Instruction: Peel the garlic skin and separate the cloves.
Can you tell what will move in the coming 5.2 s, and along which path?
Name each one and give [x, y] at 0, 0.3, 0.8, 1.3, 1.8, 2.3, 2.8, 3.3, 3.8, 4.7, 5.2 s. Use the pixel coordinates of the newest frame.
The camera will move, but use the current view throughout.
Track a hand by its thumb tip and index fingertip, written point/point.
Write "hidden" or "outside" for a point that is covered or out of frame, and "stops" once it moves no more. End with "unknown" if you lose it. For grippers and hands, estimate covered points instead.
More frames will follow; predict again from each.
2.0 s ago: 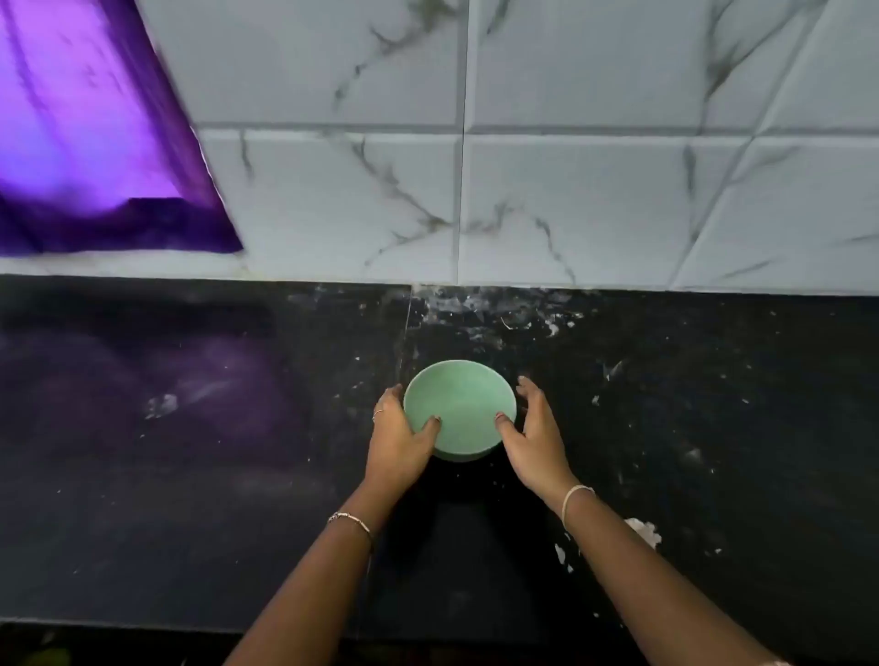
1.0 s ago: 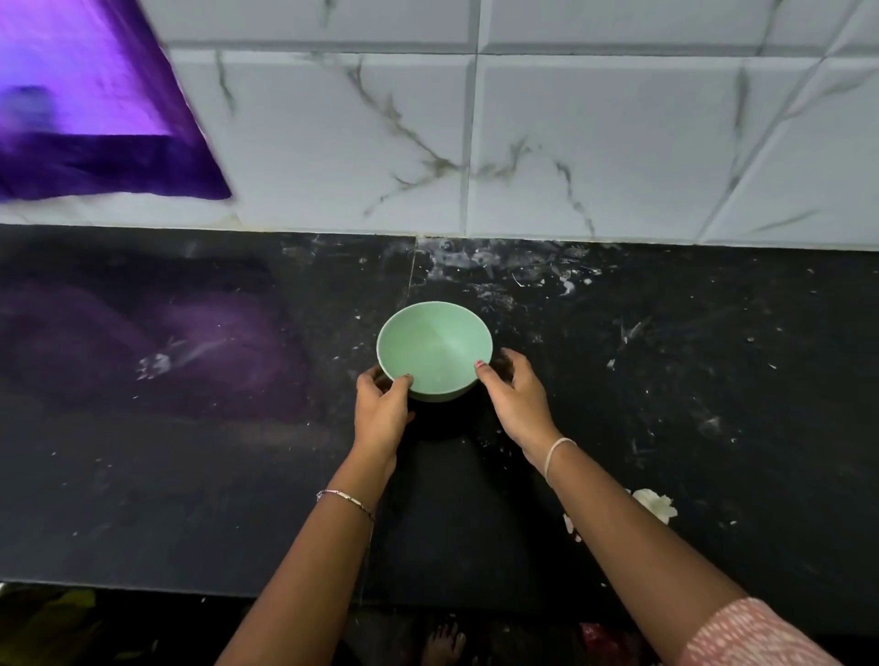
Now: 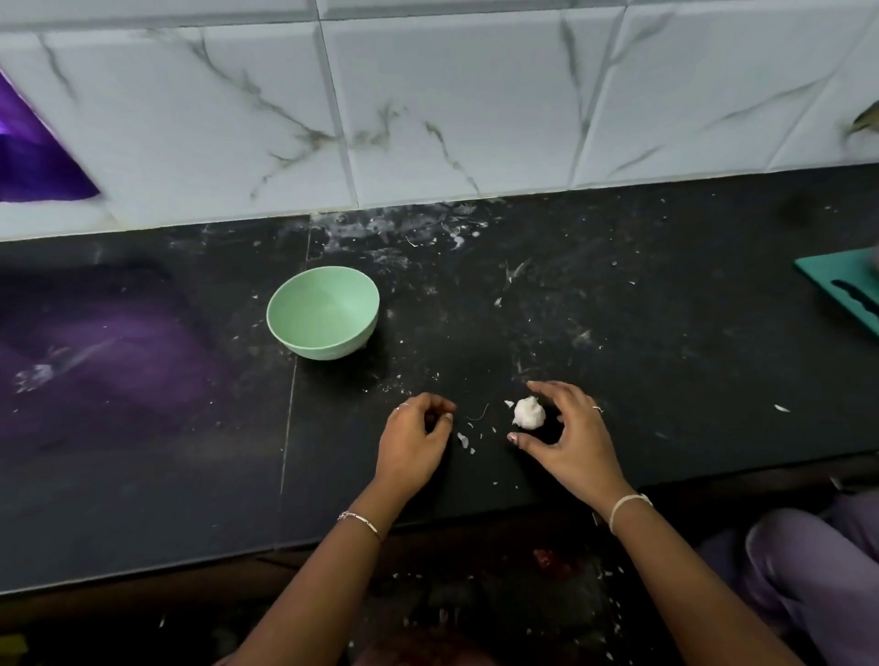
white garlic bulb: [529, 413] [506, 405] [434, 363] [430, 359] [428, 358] [417, 352] [418, 347] [417, 350] [413, 351] [412, 350] hidden
left hand: [447, 414]/[455, 408] [445, 417]/[446, 400] [435, 374]/[427, 356] [434, 363]/[428, 350] [425, 362]/[424, 342] [412, 351]/[412, 342] [418, 344]/[418, 335] [421, 347]/[419, 342] [417, 351]/[413, 348] stops
right hand: [508, 439]/[525, 387] [491, 419]/[496, 391] [437, 356]/[444, 347] [434, 354]/[431, 350] [431, 363]/[430, 347] [417, 348]/[418, 340] [423, 338]/[419, 334] [410, 359]/[413, 339] [409, 358]/[409, 347] [404, 360]/[409, 344] [414, 365]/[413, 354]

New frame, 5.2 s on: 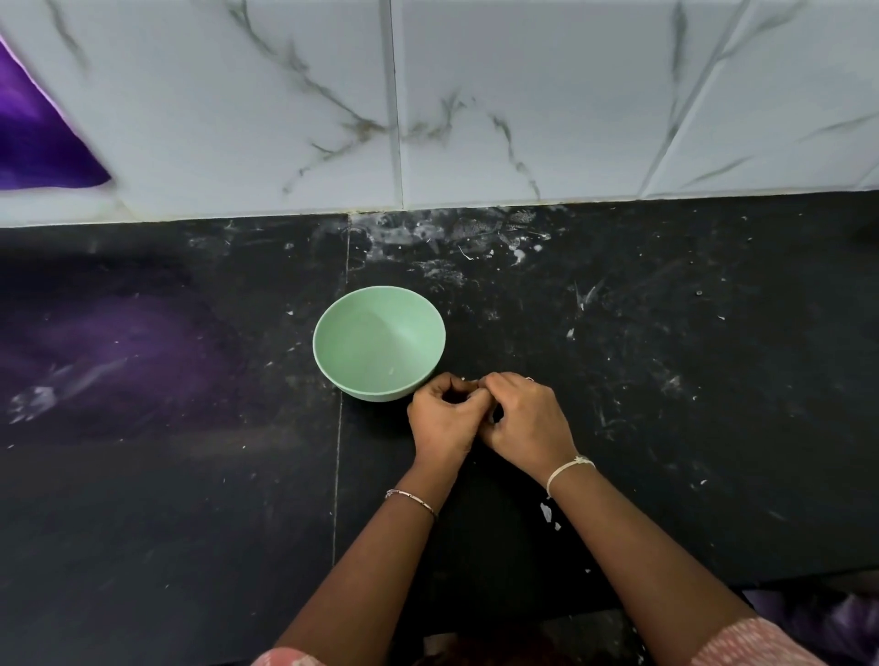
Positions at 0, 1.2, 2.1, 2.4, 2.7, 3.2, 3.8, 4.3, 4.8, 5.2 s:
white garlic bulb: hidden [486, 390] [486, 393] [485, 385] [491, 367] [494, 379] [487, 381] [489, 368] [494, 373] [501, 369]
left hand: [485, 392]/[480, 399] [497, 402]/[483, 375] [484, 377]/[485, 380] [483, 370]/[488, 381] [481, 361]/[490, 374] [482, 375]/[490, 361] [474, 368]/[481, 363] [479, 354]/[489, 354] [500, 372]/[495, 367] [500, 389]/[488, 366]
right hand: [484, 413]/[480, 398] [495, 385]/[484, 383] [482, 397]/[480, 383] [494, 377]/[477, 371] [498, 370]/[483, 358] [506, 373]/[488, 369] [499, 366]/[491, 373] [490, 353]/[493, 350] [496, 358]/[493, 358] [528, 355]/[514, 359]

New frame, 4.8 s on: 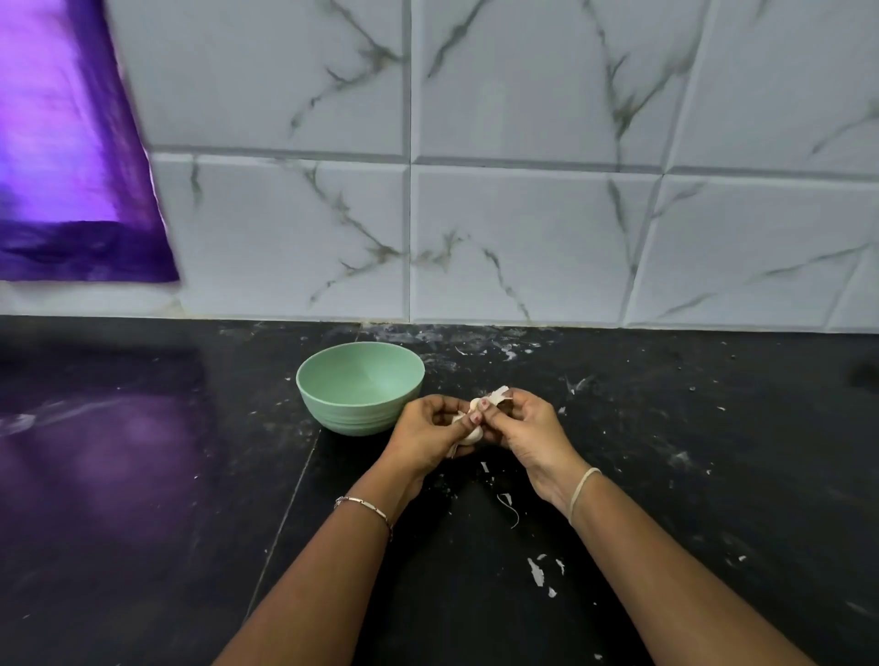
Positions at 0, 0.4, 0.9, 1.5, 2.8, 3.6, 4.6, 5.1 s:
white garlic bulb: [477, 419] [484, 419] [492, 420] [482, 414] [472, 396] [485, 411] [487, 408] [480, 396]
left hand: [482, 416]/[477, 414] [483, 438]/[470, 413] [485, 431]/[480, 409] [474, 422]/[474, 410] [459, 367]/[473, 394] [480, 370]/[478, 438] [468, 366]/[487, 434] [460, 362]/[476, 413]
right hand: [478, 401]/[475, 403] [513, 409]/[497, 406] [490, 437]/[490, 406] [526, 433]/[519, 412] [481, 378]/[488, 415] [484, 374]/[489, 427] [489, 364]/[490, 417] [492, 376]/[487, 393]

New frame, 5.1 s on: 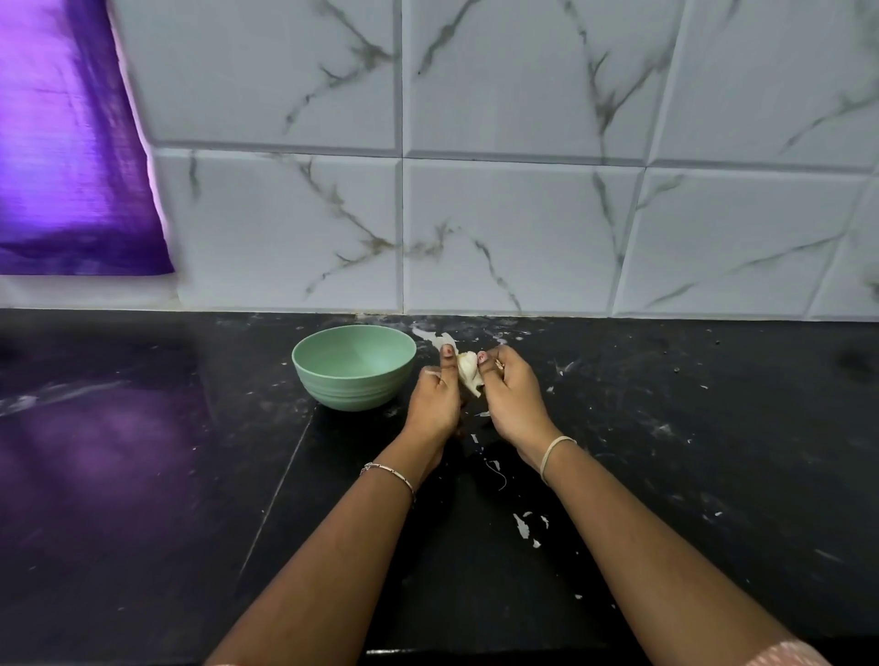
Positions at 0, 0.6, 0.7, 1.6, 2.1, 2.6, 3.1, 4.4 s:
left hand: [450, 338]/[466, 387] [464, 354]/[472, 386] [460, 355]/[472, 384] [469, 342]/[474, 378] [462, 346]/[465, 372] [458, 351]/[474, 366] [471, 366]/[471, 367] [467, 356]/[462, 369]
right hand: [480, 352]/[476, 368] [480, 362]/[473, 363] [488, 361]/[475, 366] [488, 346]/[490, 392] [486, 353]/[488, 383] [475, 371]/[483, 354] [477, 373]/[479, 356] [471, 361]/[460, 357]

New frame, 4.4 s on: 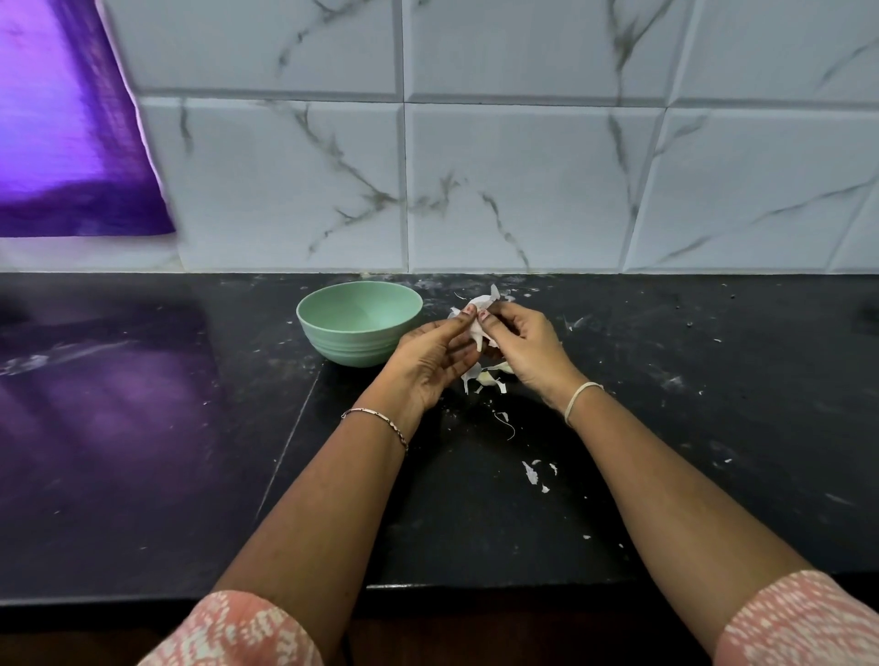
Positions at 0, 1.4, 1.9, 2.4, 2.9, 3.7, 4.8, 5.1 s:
left hand: [475, 309]/[470, 323] [475, 320]/[474, 342] [470, 324]/[470, 355] [457, 321]/[464, 332] [466, 330]/[471, 330] [481, 309]/[482, 333] [465, 315]/[465, 331] [464, 317]/[465, 332]
right hand: [479, 315]/[468, 310] [465, 334]/[480, 334] [464, 334]/[482, 338] [487, 315]/[483, 321] [490, 314]/[484, 319] [486, 318]/[486, 317] [472, 319]/[467, 313] [474, 321]/[467, 315]

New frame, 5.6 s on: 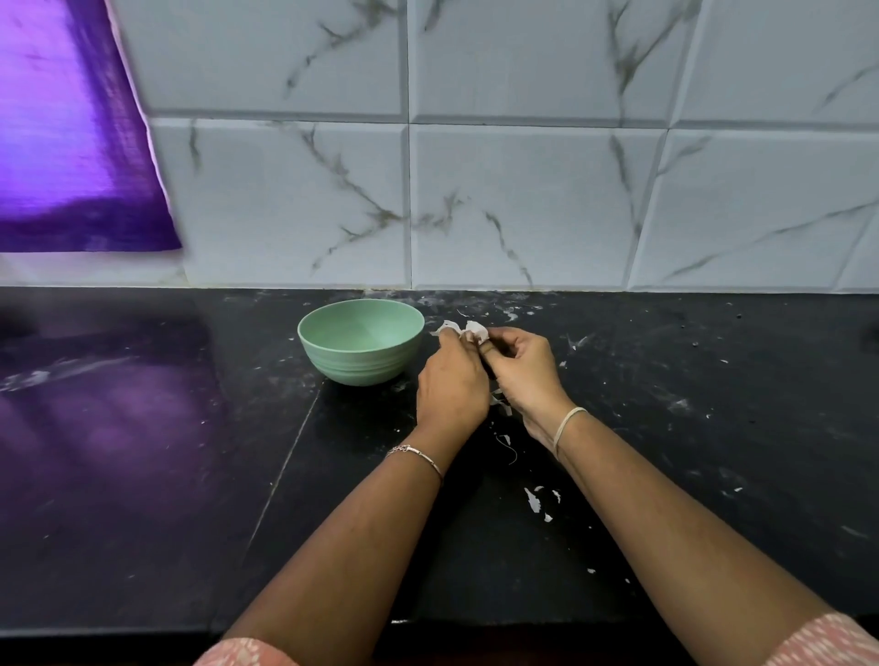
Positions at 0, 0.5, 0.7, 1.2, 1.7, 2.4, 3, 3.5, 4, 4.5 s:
white garlic bulb: [468, 334] [472, 335] [472, 338] [473, 345] [479, 341] [455, 321] [475, 325] [479, 316] [462, 308] [440, 296]
left hand: [471, 328]/[466, 347] [476, 326]/[466, 352] [476, 330]/[468, 352] [452, 324]/[465, 341] [466, 319]/[490, 352] [456, 310]/[464, 333] [476, 330]/[476, 334] [477, 325]/[478, 326] [460, 313]/[458, 311] [451, 303]/[449, 300]
right hand: [474, 335]/[468, 331] [476, 335]/[469, 349] [476, 335]/[470, 351] [485, 349]/[478, 342] [489, 354]/[493, 341] [497, 380]/[495, 355] [518, 342]/[519, 328] [590, 332]/[587, 354] [583, 334]/[566, 332] [537, 358]/[532, 352]

